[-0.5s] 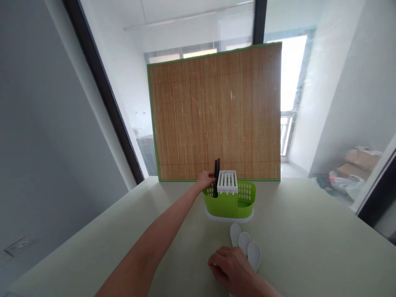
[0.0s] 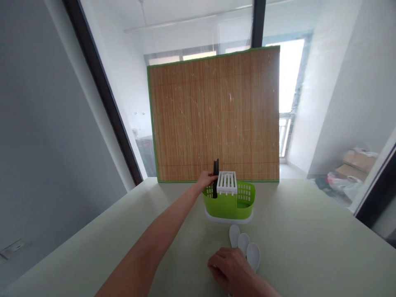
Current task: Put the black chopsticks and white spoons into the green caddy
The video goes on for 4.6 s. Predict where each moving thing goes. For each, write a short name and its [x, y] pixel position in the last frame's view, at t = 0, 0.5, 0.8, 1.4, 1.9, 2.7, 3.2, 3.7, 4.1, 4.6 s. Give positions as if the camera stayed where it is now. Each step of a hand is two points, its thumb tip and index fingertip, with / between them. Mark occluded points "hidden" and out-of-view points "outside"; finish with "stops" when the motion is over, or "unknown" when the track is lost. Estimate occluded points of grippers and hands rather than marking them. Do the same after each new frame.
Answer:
white plastic spoon: [235, 240] [235, 240] [235, 240] [222, 251] [223, 238] [199, 184] [209, 183] stops
left hand: [219, 177]/[219, 178] [219, 179]/[219, 175] [206, 174]/[203, 168] [234, 231]/[230, 224] [226, 222]/[225, 224] [197, 182]/[196, 182] [207, 178]/[206, 181] [208, 180]/[206, 182] [204, 180]/[200, 175] [239, 241]/[238, 234]
right hand: [214, 268]/[213, 272] [215, 266]/[214, 269] [227, 239]/[224, 241] [236, 229]/[231, 226] [233, 229]/[231, 224] [225, 241]/[222, 240] [226, 241]/[222, 241] [226, 242]/[222, 243] [229, 238]/[225, 238] [236, 228]/[233, 225]

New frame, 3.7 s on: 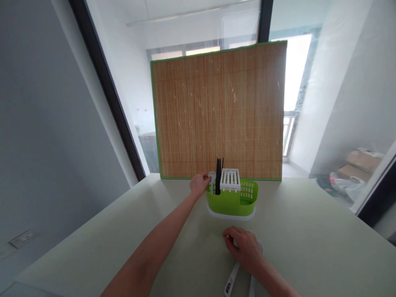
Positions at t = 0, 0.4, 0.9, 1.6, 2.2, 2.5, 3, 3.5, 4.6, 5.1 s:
white plastic spoon: [236, 268] [236, 268] [236, 268] [235, 263] [225, 238] [219, 228] [212, 178] [212, 182] hidden hidden
white plastic spoon: [253, 280] [253, 280] [253, 280] [253, 280] [253, 280] [253, 280] [253, 280] [253, 280] [240, 259] [225, 231]
left hand: [210, 177]/[208, 179] [206, 177]/[203, 172] [241, 237]/[239, 230] [242, 234]/[241, 236] [219, 222]/[219, 221] [214, 217]/[215, 215] [209, 171]/[206, 172] [210, 177]/[207, 176] [238, 220]/[237, 222] [220, 228]/[222, 225]
right hand: [228, 238]/[224, 239] [231, 234]/[227, 233] [238, 224]/[235, 222] [237, 225]/[234, 223] [227, 235]/[228, 231] [223, 242]/[223, 241] [225, 239]/[222, 242] [225, 240]/[223, 244] [238, 228]/[236, 223] [223, 241]/[230, 248]

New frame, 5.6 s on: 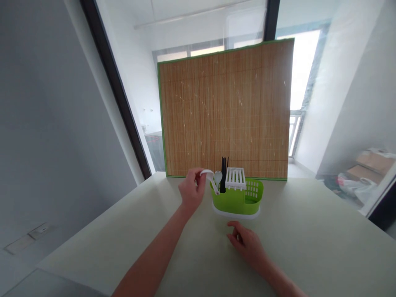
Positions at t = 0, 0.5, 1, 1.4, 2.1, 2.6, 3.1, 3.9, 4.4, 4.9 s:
green utensil caddy: [236, 198] [236, 198] [236, 198] [236, 198] [236, 197] [271, 197] [313, 195] [318, 194] stops
left hand: [205, 175]/[203, 173] [218, 175]/[216, 173] [214, 178]/[210, 174] [217, 226]/[214, 231] [219, 229]/[217, 234] [219, 229]/[216, 234] [220, 228]/[217, 233] stops
right hand: [230, 235]/[228, 228] [230, 239]/[226, 232] [231, 240]/[226, 235] [249, 217]/[247, 209] [248, 206]/[251, 207] [289, 205]/[291, 207] [334, 206]/[335, 205] [312, 230]/[313, 234] [263, 249]/[266, 254] [263, 248]/[266, 252]

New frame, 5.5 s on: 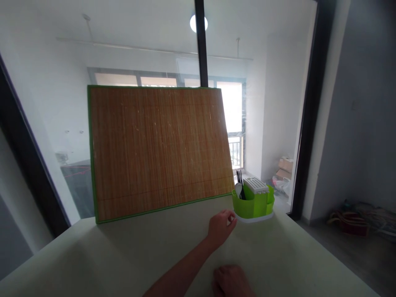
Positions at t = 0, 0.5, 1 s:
green utensil caddy: [254, 204] [256, 202] [240, 215]
left hand: [234, 220]/[233, 219] [248, 204]/[244, 202] [227, 216]/[223, 215]

